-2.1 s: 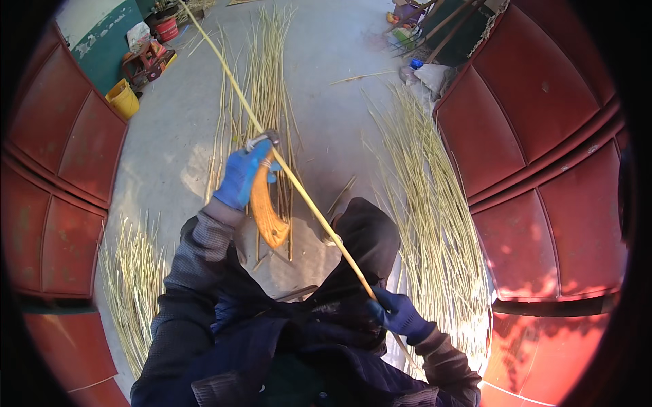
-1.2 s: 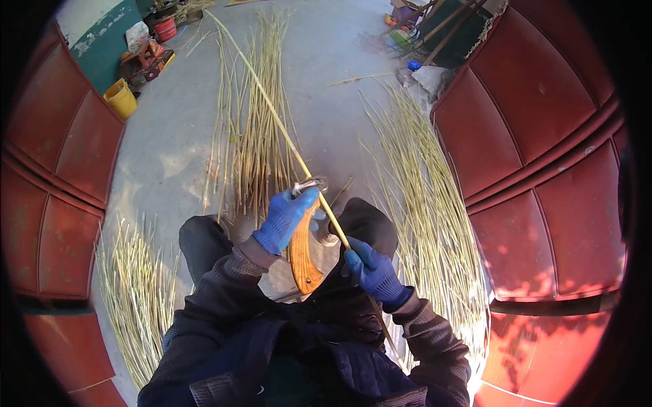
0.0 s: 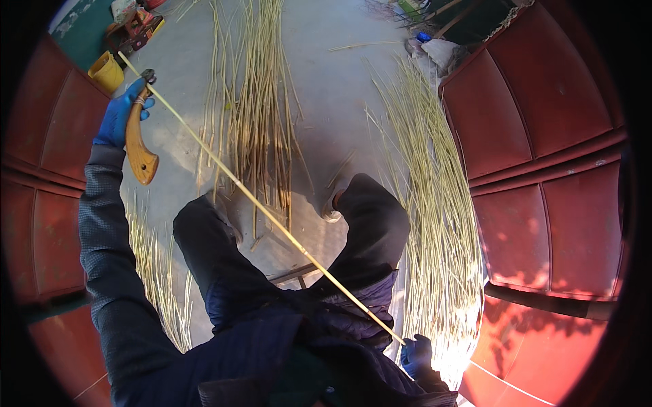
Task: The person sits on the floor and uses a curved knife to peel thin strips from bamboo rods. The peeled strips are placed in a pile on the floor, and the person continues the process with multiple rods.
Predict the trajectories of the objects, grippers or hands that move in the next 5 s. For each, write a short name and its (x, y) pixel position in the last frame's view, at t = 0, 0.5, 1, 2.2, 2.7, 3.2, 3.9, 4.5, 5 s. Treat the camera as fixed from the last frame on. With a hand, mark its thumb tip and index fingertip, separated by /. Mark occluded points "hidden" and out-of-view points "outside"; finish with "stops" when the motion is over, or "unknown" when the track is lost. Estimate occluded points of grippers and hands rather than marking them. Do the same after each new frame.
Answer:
curved wooden-handled peeling knife: (133, 132) (88, 129) (199, 171) (220, 206) (200, 206) (198, 210) (227, 263) (266, 294) (241, 304)
long bamboo rod: (255, 201) (330, 170) (382, 193) hidden hidden hidden hidden hidden hidden
long bamboo rod: hidden hidden hidden hidden (292, 137) (290, 119) (298, 101) (310, 93) (277, 143)
left hand: (137, 82)/(149, 83) (81, 99)/(92, 90) (211, 143)/(216, 137) (235, 165)/(241, 169) (205, 198)/(212, 197) (208, 186)/(213, 189) (251, 231)/(255, 225) (281, 300)/(275, 279) (271, 286)/(265, 273)
right hand: (405, 344)/(406, 340) (428, 347)/(430, 343) (421, 297)/(422, 301) (382, 156)/(387, 158) (291, 192)/(298, 197) (297, 181)/(303, 184) (303, 127)/(290, 134) (315, 96)/(287, 94) (286, 185)/(255, 178)

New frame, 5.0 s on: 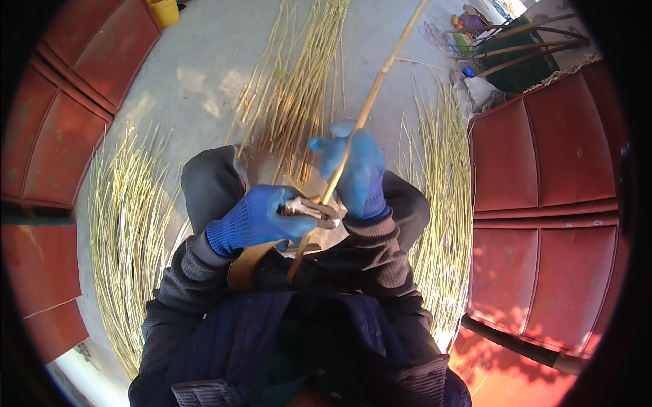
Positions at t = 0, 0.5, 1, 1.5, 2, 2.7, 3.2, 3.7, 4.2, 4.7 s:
curved wooden-handled peeling knife: (267, 242) (269, 204) (288, 103) (329, 165) (328, 153) (288, 108) (299, 131) (225, 53) (258, 105) (260, 132)
long bamboo rod: (373, 94) (330, 75) (330, 112) (359, 112) (365, 129) (327, 136) (333, 141) (302, 181) (363, 185) (425, 191)
left hand: (307, 229)/(302, 217) (314, 169)/(310, 162) (317, 62)/(320, 60) (358, 110)/(359, 111) (361, 102)/(358, 104) (315, 66)/(317, 71) (323, 90)/(324, 98) (235, 17)/(242, 18) (285, 66)/(289, 69) (292, 111)/(289, 115)
right hand: (371, 128)/(338, 117) (334, 176)/(340, 156) (383, 289)/(389, 282) (368, 216)/(373, 206) (396, 270)/(394, 251) (390, 316)/(388, 304) (372, 303)/(374, 293) (385, 383)/(385, 386) (414, 352)/(413, 355) (413, 318)/(411, 319)

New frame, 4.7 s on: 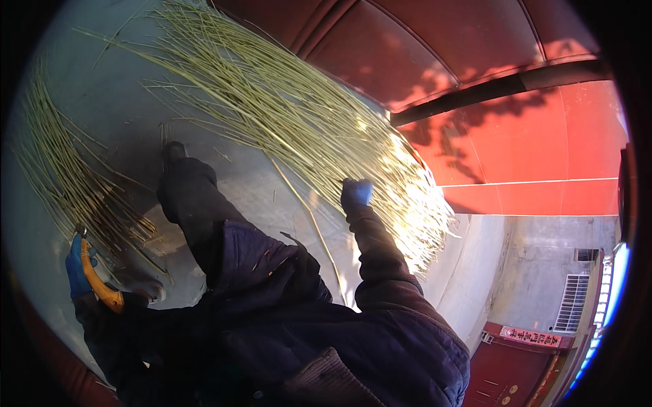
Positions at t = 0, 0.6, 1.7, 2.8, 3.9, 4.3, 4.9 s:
curved wooden-handled peeling knife: (94, 277) (98, 279) (86, 308) (97, 317) (102, 307) (115, 324) (163, 351)
long bamboo rod: (219, 102) (235, 110) hidden hidden hidden hidden hidden
left hand: (80, 240)/(84, 238) (86, 247)/(87, 242) (82, 296)/(90, 292) (63, 281)/(69, 268) (72, 270)/(78, 257) (89, 287)/(92, 272) (156, 337)/(151, 320)
right hand: (346, 187)/(347, 188) (336, 174)/(338, 177) (155, 190)/(157, 181) (172, 198)/(181, 195) (231, 230)/(228, 235) (109, 220)/(112, 233) (72, 282)/(69, 282)

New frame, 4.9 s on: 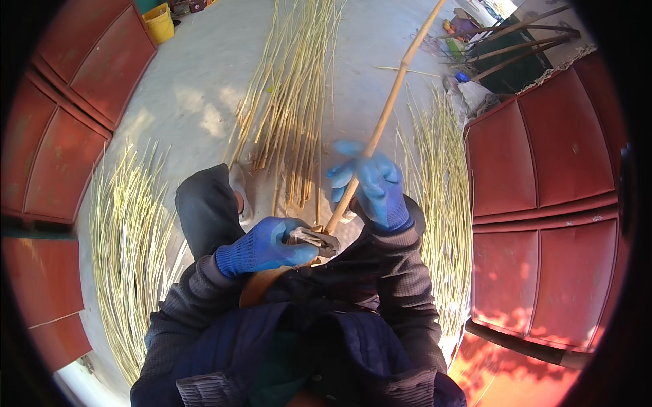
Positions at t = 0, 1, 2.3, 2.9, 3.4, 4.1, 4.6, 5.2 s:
curved wooden-handled peeling knife: (285, 259) (279, 269) (277, 279) (307, 239) (292, 223) (284, 128) (345, 197) (330, 166)
long bamboo rod: (392, 97) (394, 119) (375, 132) (399, 110) (353, 97) (319, 139) (367, 123) (357, 136)
left hand: (312, 252)/(312, 240) (300, 273)/(296, 258) (301, 286)/(300, 267) (322, 252)/(311, 228) (328, 209)/(318, 190) (307, 80)/(311, 80) (370, 147)/(369, 148) (356, 116)/(356, 120)
right hand: (366, 165)/(341, 153) (389, 119)/(370, 108) (361, 154)/(334, 145) (452, 25)/(400, 15) (378, 160)/(373, 137) (375, 306)/(381, 296) (380, 228)/(380, 215) (390, 284)/(388, 269)

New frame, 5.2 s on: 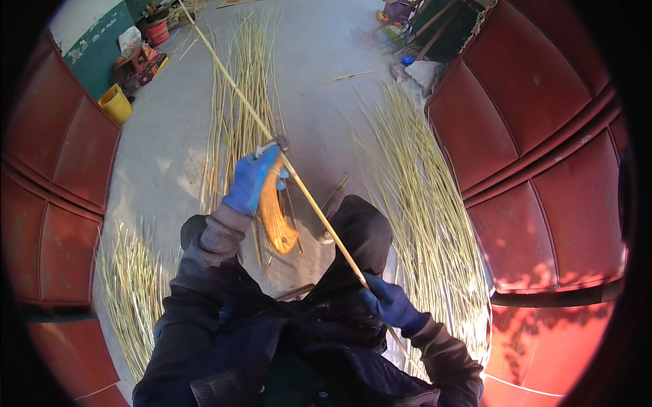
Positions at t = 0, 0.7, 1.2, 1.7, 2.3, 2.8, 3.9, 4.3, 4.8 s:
curved wooden-handled peeling knife: (269, 201) (238, 172) (240, 171) (148, 107) (228, 204) (209, 198) (224, 224) (230, 216) (214, 202)
long bamboo rod: (287, 165) (278, 175) (272, 170) (351, 196) (393, 197) (377, 168) hidden hidden hidden
left hand: (274, 148)/(281, 151) (244, 125)/(251, 128) (244, 124)/(251, 129) (146, 74)/(153, 72) (245, 174)/(250, 173) (228, 179)/(228, 179) (242, 196)/(240, 206) (248, 190)/(246, 200) (224, 196)/(226, 203)
right hand: (364, 294)/(360, 279) (376, 331)/(373, 318) (357, 322)/(360, 313) (401, 383)/(403, 385) (414, 287)/(414, 291) (392, 249)/(391, 251) (409, 313)/(419, 312) (366, 198)/(370, 204) (297, 229)/(304, 229)

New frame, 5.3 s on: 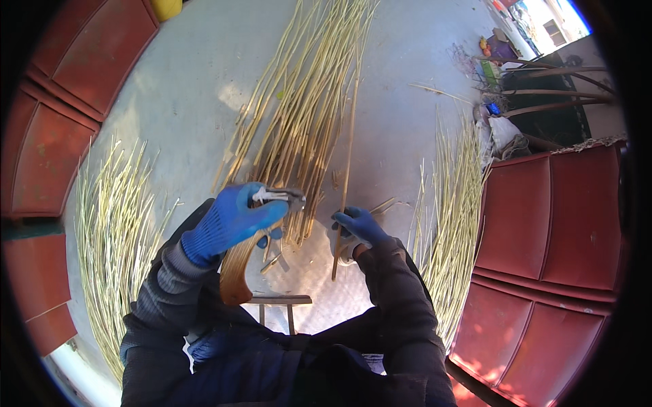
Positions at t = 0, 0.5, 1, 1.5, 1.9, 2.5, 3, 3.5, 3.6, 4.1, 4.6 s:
curved wooden-handled peeling knife: (242, 247) (253, 320) (258, 365) (275, 356) (288, 351) (284, 355) (283, 355) (296, 348) (302, 348) (315, 343) (308, 249)
long bamboo rod: (350, 148) (392, 218) (394, 212) (413, 263) (456, 236) (433, 248) (404, 240) (439, 249) (440, 261) (424, 234) (361, 257)
left hand: (281, 208)/(278, 206) (300, 301)/(301, 292) (288, 368)/(283, 349) (286, 367)/(276, 345) (296, 362)/(283, 341) (292, 369)/(285, 344) (305, 362)/(297, 339) (326, 349)/(317, 328) (329, 352)/(319, 331) (369, 320)/(362, 306) (359, 185)/(362, 174)
right hand: (337, 215)/(335, 223) (373, 283)/(361, 278) (364, 273)/(346, 260) (346, 324)/(335, 303) (455, 259)/(431, 227) (422, 266)/(396, 249) (384, 296)/(347, 278) (387, 318)/(356, 303) (387, 327)/(366, 305) (346, 347)/(346, 335) (360, 380)/(363, 378)

